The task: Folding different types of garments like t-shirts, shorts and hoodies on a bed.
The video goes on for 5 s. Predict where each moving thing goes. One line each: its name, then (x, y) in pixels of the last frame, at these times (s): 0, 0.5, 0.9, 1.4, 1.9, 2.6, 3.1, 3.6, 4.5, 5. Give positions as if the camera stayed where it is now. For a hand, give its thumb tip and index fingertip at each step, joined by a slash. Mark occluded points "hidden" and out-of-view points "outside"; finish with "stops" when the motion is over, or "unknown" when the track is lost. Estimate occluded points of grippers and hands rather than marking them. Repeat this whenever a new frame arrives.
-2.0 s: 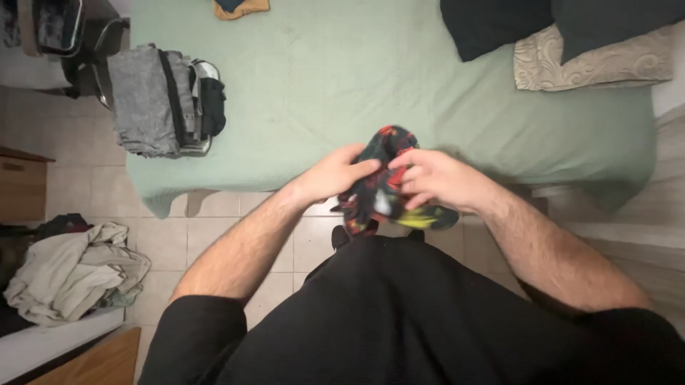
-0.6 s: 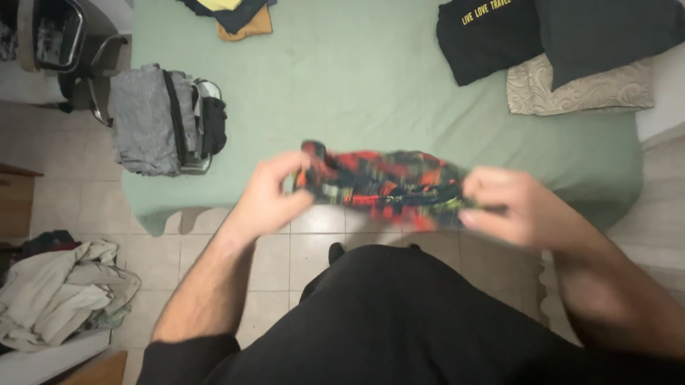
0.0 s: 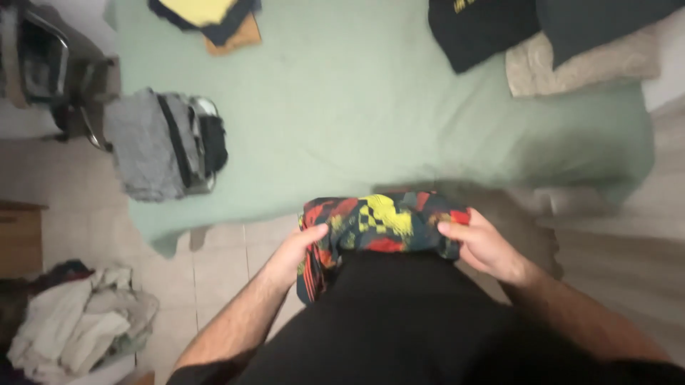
red and yellow patterned shorts: (383, 227) (365, 222) (363, 184) (231, 239) (68, 230) (114, 230) (147, 216) stops
black hoodie with yellow lettering: (482, 28) (482, 28) (482, 28) (482, 28) (482, 28) (482, 28) (482, 28) (482, 28) (474, 59) (444, 36)
left hand: (324, 227)/(337, 222) (294, 228)/(305, 201) (321, 217)/(314, 178) (207, 265)/(193, 247) (60, 245)/(22, 243) (95, 279)/(66, 307) (166, 193)/(153, 193) (325, 216)/(326, 213) (358, 224)/(353, 222) (353, 220)/(348, 218)
right hand: (442, 225)/(425, 214) (447, 223)/(435, 210) (405, 194)/(393, 149) (322, 186)/(309, 179) (326, 173)/(317, 176) (335, 178)/(330, 179) (368, 171)/(366, 172) (458, 156)/(451, 158) (500, 51)/(481, 50) unknown

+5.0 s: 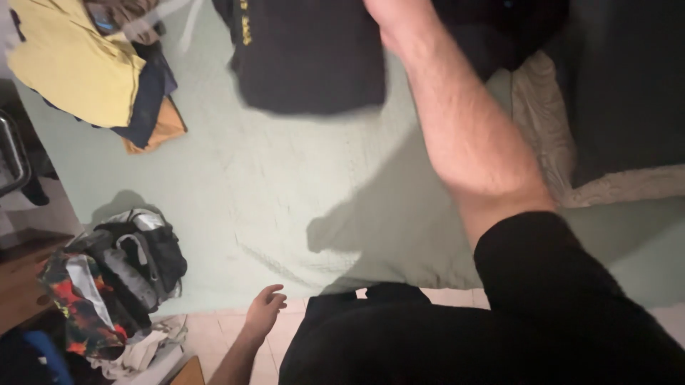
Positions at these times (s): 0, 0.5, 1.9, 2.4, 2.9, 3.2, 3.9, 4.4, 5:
black hoodie with yellow lettering: (393, 48) (347, 13) stops
black boxer briefs with blue patch: (524, 19) (498, 6) (399, 378) outside outside outside outside outside outside
left hand: (282, 297)/(282, 287) (272, 319)/(271, 309) (359, 379)/(354, 339) outside outside outside outside outside outside

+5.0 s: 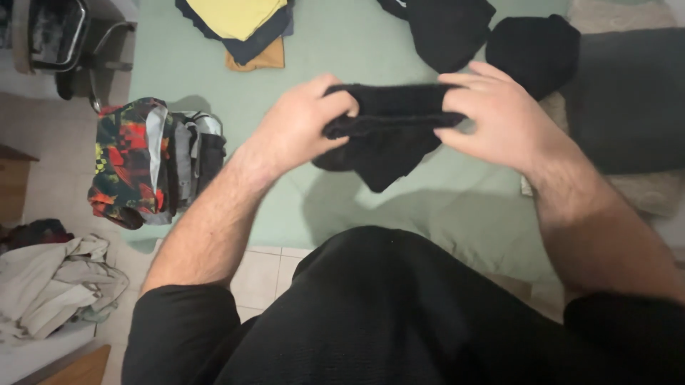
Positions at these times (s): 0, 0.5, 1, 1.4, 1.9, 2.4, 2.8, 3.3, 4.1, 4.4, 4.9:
black boxer briefs with blue patch: (387, 128) (391, 176) (369, 178) (338, 142) (283, 170) (143, 295) outside (12, 197) (163, 167) stops
dark navy pants: (533, 53) (533, 53) (533, 53) (533, 53) (533, 53) (533, 53) (533, 53) (533, 53) (533, 53) (533, 53) (480, 96)
left hand: (345, 133)/(349, 113) (323, 192)/(336, 174) (311, 209)/(328, 186) (294, 182)/(284, 161) (265, 208)/(253, 173) (185, 295)/(162, 273) (38, 291)/(4, 287) (63, 253)/(11, 264) (302, 248)/(296, 240) (286, 269)/(280, 265) (343, 254)/(336, 247)
right hand: (441, 133)/(451, 115) (468, 199)/(450, 184) (427, 193)/(407, 173) (422, 154)/(421, 145) (381, 172)/(356, 119) (257, 243)/(238, 229) (125, 185)/(96, 153) (296, 196)/(299, 192) (437, 203)/(431, 205) (496, 130)/(484, 139) (462, 139)/(464, 127)

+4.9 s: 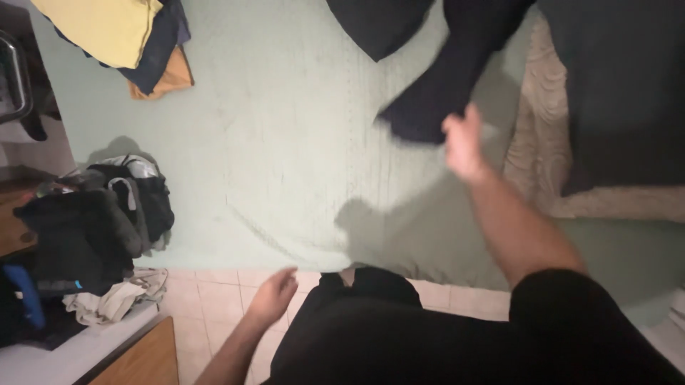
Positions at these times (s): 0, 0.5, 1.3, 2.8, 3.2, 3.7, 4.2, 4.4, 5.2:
dark navy pants: (455, 75) (372, 236) (161, 267) outside outside outside outside outside outside
left hand: (295, 287)/(292, 274) (346, 232)/(345, 199) (264, 235)/(264, 207) outside outside outside outside outside outside
right hand: (446, 124)/(450, 105) (366, 272)/(355, 266) (401, 344)/(386, 332) outside outside outside outside outside outside

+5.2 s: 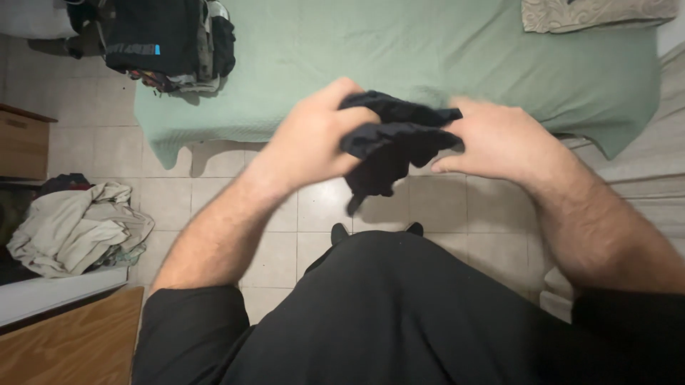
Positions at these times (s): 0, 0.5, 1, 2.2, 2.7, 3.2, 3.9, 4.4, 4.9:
dark navy pants: (394, 144) (406, 83) (409, 56) (398, 164) (413, 114) (402, 228) (367, 212) (380, 186) (411, 103)
left hand: (370, 146)/(374, 126) (346, 84)/(336, 50) (334, 30)/outside (347, 151)/(367, 130) (339, 132)/(330, 105) (409, 138)/(428, 141) (372, 252)/(392, 234) (310, 122)/(359, 143) (324, 107)/(344, 104)
right hand: (428, 163)/(430, 132) (497, 62)/(506, 45) outside (455, 161)/(435, 135) (486, 125)/(508, 92) (583, 187)/(564, 155) (391, 276)/(353, 218) (408, 192)/(383, 178) (444, 100)/(417, 73)

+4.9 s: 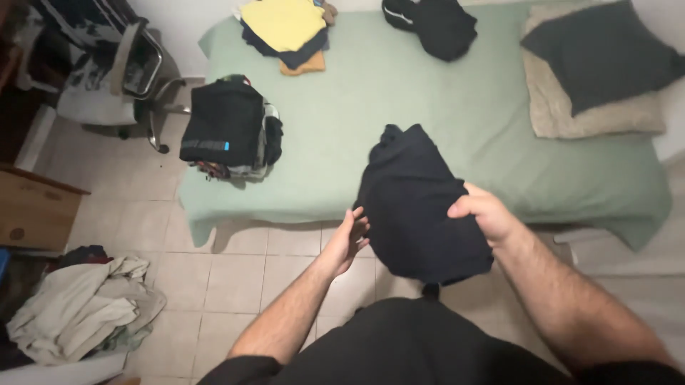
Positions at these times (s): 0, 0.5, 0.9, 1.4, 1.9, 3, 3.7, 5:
black hoodie with yellow lettering: (437, 26) (437, 26) (437, 26) (437, 26) (437, 26) (437, 26) (437, 26) (387, 63)
dark navy pants: (423, 209) (412, 156) (343, 180) (242, 128) (245, 173) (226, 157) stops
left hand: (347, 212)/(363, 208) (359, 160)/(379, 149) (333, 165)/(337, 155) (229, 136)/(236, 122) (234, 183)/(233, 183) (232, 143)/(208, 139) (353, 169)/(350, 170) (340, 145)/(337, 151)
right hand: (456, 207)/(429, 187) (457, 126)/(424, 127) (376, 147)/(368, 161) (322, 115)/(318, 133) (342, 121)/(338, 134) (369, 120)/(363, 128) (433, 111)/(429, 119) (432, 168)/(425, 168)

